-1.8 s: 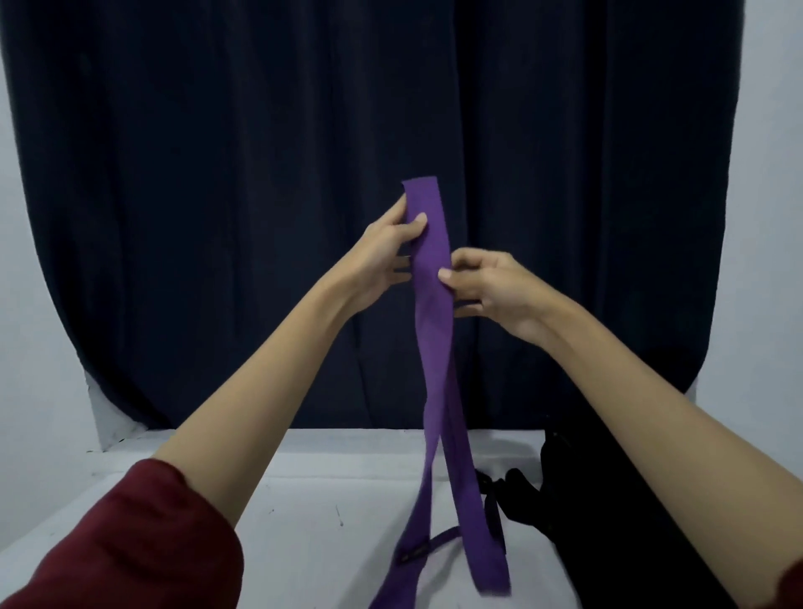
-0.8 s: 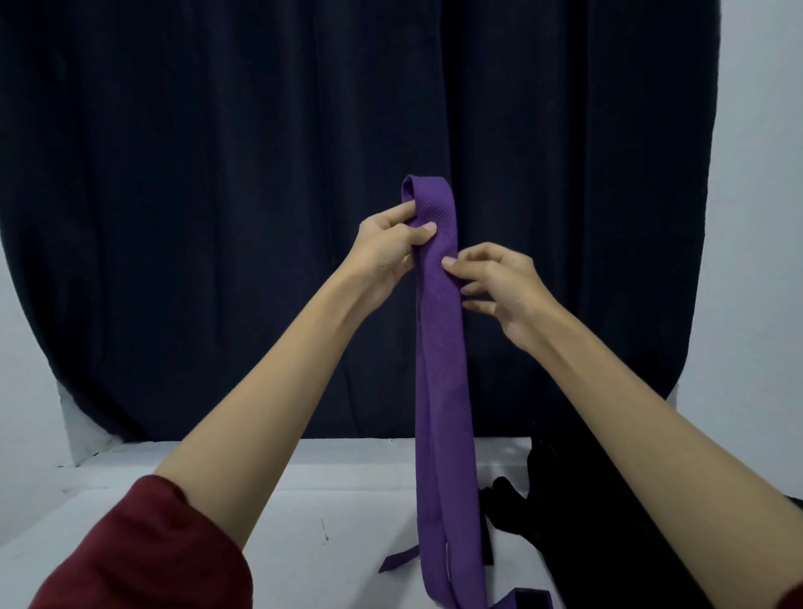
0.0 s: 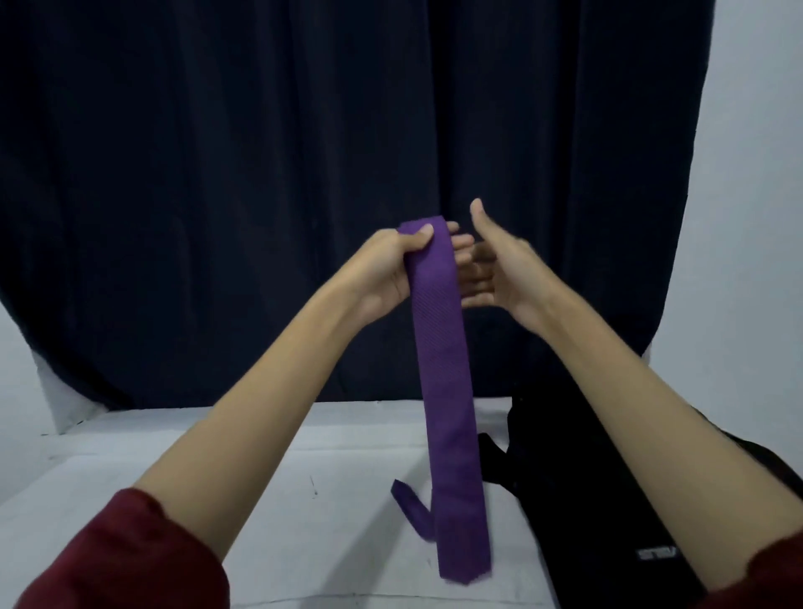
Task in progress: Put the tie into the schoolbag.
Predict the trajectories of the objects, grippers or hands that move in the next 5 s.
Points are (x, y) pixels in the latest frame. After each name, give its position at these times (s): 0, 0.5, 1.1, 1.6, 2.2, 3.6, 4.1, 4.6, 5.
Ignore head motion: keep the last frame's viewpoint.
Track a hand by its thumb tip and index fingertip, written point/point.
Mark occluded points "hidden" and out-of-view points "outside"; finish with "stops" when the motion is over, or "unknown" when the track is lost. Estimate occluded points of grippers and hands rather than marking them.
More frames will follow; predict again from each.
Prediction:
purple necktie: (448, 396) (439, 388) (425, 380) (435, 357) (420, 389) (464, 404) (456, 388) (480, 383) (441, 393)
left hand: (433, 235)/(458, 235) (441, 238)/(462, 257) (438, 229)/(445, 229) (428, 202)/(438, 211) (428, 253)/(448, 246) (425, 343)/(404, 300) (406, 474)/(423, 461) (396, 497)/(407, 496) (436, 388)/(412, 357)
right hand: (462, 206)/(445, 262) (423, 241)/(436, 255) (426, 303)/(438, 319) (424, 313)/(450, 316) (415, 318)/(425, 329) (427, 274)/(422, 301) (461, 246)/(470, 264) (465, 243)/(469, 260) (420, 258)/(426, 287)

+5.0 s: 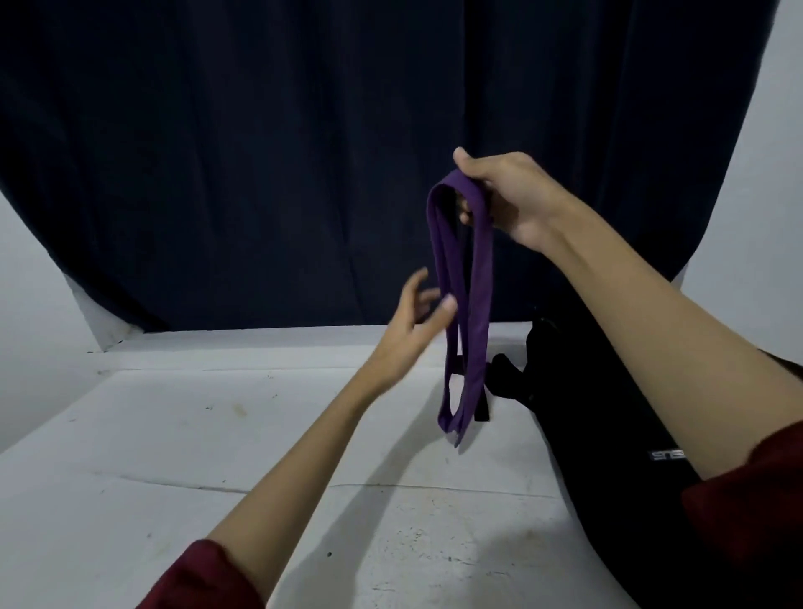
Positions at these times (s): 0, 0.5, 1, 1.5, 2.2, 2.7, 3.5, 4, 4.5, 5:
purple necktie: (464, 301) (476, 306) (472, 284) (481, 304) (467, 313) (450, 330) (455, 323) (461, 312) (472, 319) (469, 315)
left hand: (459, 296)/(434, 270) (513, 280)/(505, 254) (502, 315)/(518, 307) (491, 273)/(468, 237) (489, 251)/(497, 243) (472, 268)/(482, 268) (468, 345)/(482, 329) (473, 343)/(483, 328) (482, 397)/(502, 370) (466, 416)/(482, 396)
right hand: (446, 154)/(451, 188) (446, 148)/(447, 172) (471, 122)/(473, 105) (455, 183)/(459, 181) (450, 167)/(478, 146) (446, 190)/(482, 172) (470, 221)/(479, 196) (452, 208)/(465, 187) (486, 163)/(466, 178) (487, 168)/(479, 162)

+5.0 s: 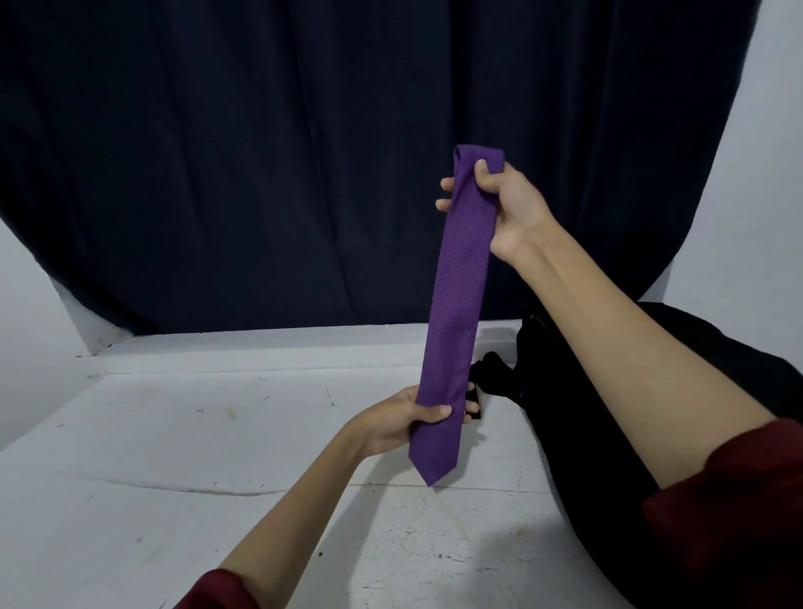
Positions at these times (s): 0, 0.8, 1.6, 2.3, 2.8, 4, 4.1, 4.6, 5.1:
purple necktie: (455, 314) (469, 335) (453, 387) (454, 361) (451, 362) (451, 320) (450, 326) (457, 323) (461, 316)
left hand: (455, 414)/(471, 394) (481, 350)/(471, 293) (472, 353)/(462, 307) (468, 318)/(456, 296) (455, 307)/(451, 289) (473, 344)/(466, 319) (476, 351)/(477, 333) (481, 367)/(482, 341) (468, 320)/(470, 308)
right hand: (471, 168)/(463, 162) (485, 181)/(478, 183) (468, 317)/(460, 292) (463, 314)/(456, 295) (445, 337)/(442, 314) (445, 300)/(450, 271) (440, 300)/(443, 272) (452, 256)/(448, 256) (465, 252)/(459, 252)

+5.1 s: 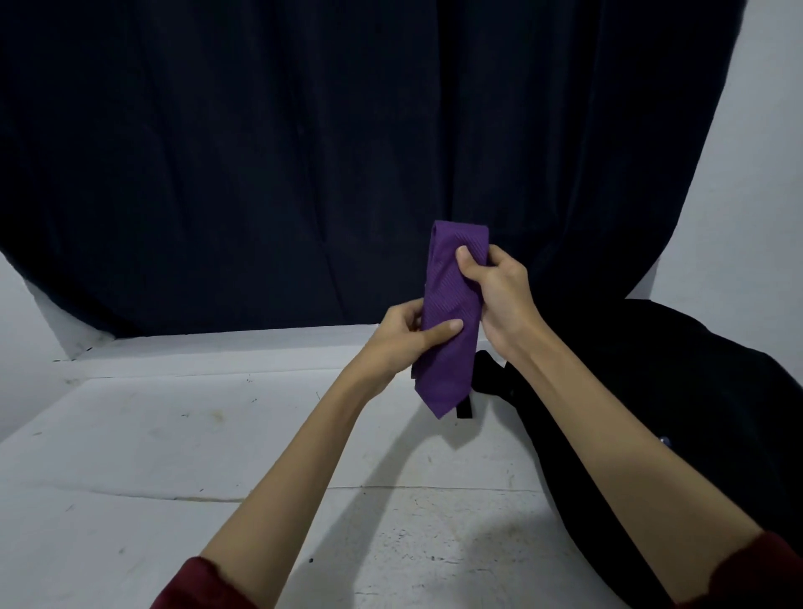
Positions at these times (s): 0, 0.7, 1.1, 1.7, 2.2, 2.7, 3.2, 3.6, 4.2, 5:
purple necktie: (452, 316) (466, 325) (457, 347) (461, 392) (500, 396) (557, 346) (513, 380) (540, 374) (555, 369) (558, 377)
black ASUS backpack: (655, 429) (655, 429) (655, 429) (668, 442) (692, 439) (728, 439) (723, 428) (708, 416) stops
left hand: (459, 321)/(460, 308) (470, 333)/(469, 321) (465, 347)/(458, 320) (465, 360)/(453, 316) (525, 374)/(530, 327) (579, 343)/(560, 289) (524, 368)/(519, 347) (551, 357)/(551, 345) (564, 355)/(546, 350) (571, 402)/(540, 403)
right hand: (456, 251)/(449, 252) (482, 234)/(481, 257) (460, 262)/(465, 272) (566, 379)/(595, 359) (556, 330)/(564, 390) (562, 288)/(558, 293) (552, 343)/(589, 341) (595, 333)/(608, 343) (589, 331)/(602, 338) (584, 334)/(598, 339)

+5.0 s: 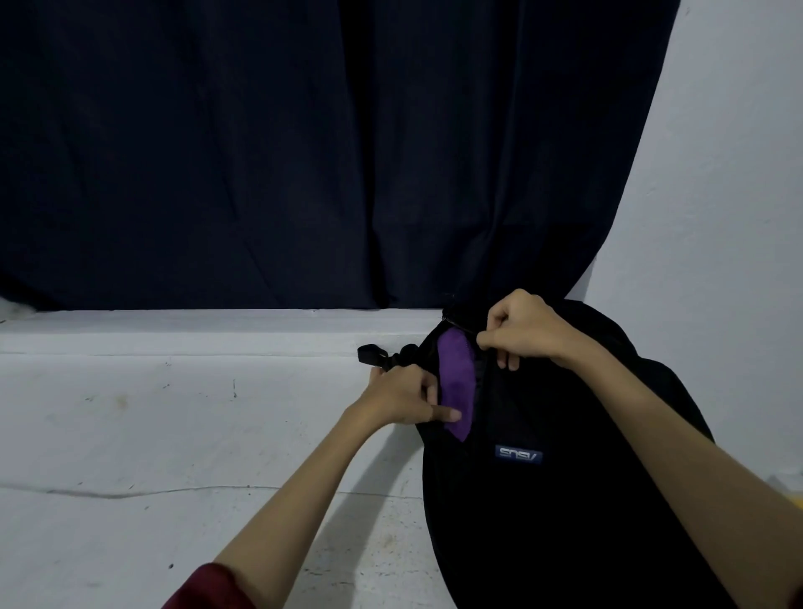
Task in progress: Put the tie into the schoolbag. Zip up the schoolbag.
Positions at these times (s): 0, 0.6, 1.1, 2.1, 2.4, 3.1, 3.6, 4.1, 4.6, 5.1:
black ASUS backpack: (567, 446) (549, 415) (533, 383) (551, 423) (578, 451) (570, 439) (562, 435) (576, 456) (598, 490) (599, 500)
left hand: (463, 410)/(431, 410) (402, 313)/(418, 312) (441, 321)/(454, 304) (474, 353)/(449, 377) (468, 340)/(467, 352) (420, 394)/(427, 390) (408, 384)/(431, 388) (409, 405)/(412, 410) (411, 481)/(413, 488) (439, 453)/(427, 469)
right hand: (480, 340)/(491, 347) (460, 288)/(460, 297) (444, 313)/(448, 308) (475, 363)/(495, 371) (478, 455)/(511, 462) (455, 366)/(450, 368) (461, 368)/(452, 372) (456, 369)/(436, 363) (427, 509)/(421, 470) (455, 502)/(447, 511)

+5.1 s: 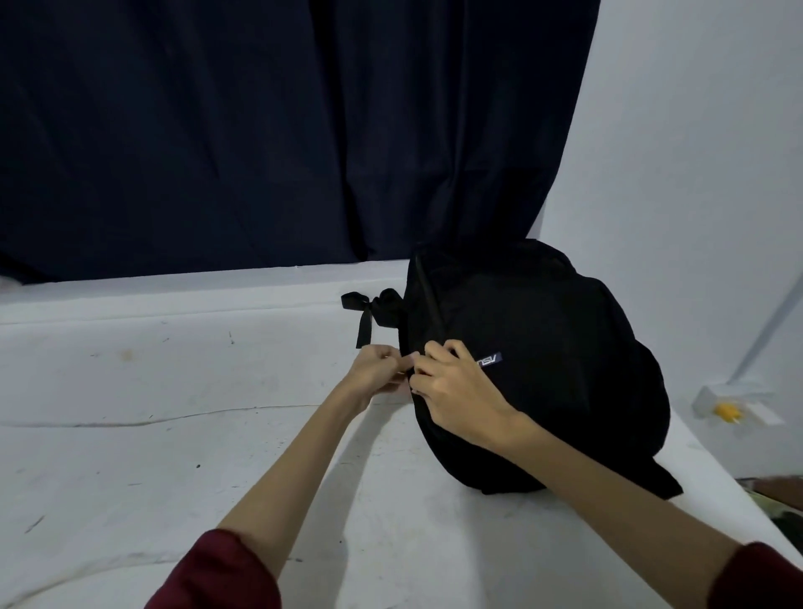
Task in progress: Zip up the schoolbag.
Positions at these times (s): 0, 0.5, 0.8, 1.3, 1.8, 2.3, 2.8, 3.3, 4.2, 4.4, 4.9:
black ASUS backpack: (529, 358) (530, 358) (523, 359) (522, 361) (526, 365) (519, 362) (509, 361) (508, 353) (529, 360) (541, 364) (546, 359)
left hand: (415, 358)/(405, 369) (444, 378)/(443, 422) (419, 382)/(419, 416) (470, 436)/(463, 418) (454, 431)/(464, 421) (429, 432)/(439, 423) (424, 411)/(432, 415) (471, 386)/(457, 387) (505, 401)/(489, 409) (499, 401)/(490, 407) (493, 387)/(492, 397)
right hand: (428, 387)/(422, 393) (455, 442)/(466, 451) (468, 463)/(482, 477) (559, 425)/(558, 413) (575, 411)/(586, 421) (444, 461)/(467, 481) (524, 439)/(529, 466) (527, 412)/(526, 431) (610, 399)/(630, 408) (638, 365)/(649, 391) (645, 362)/(626, 368)

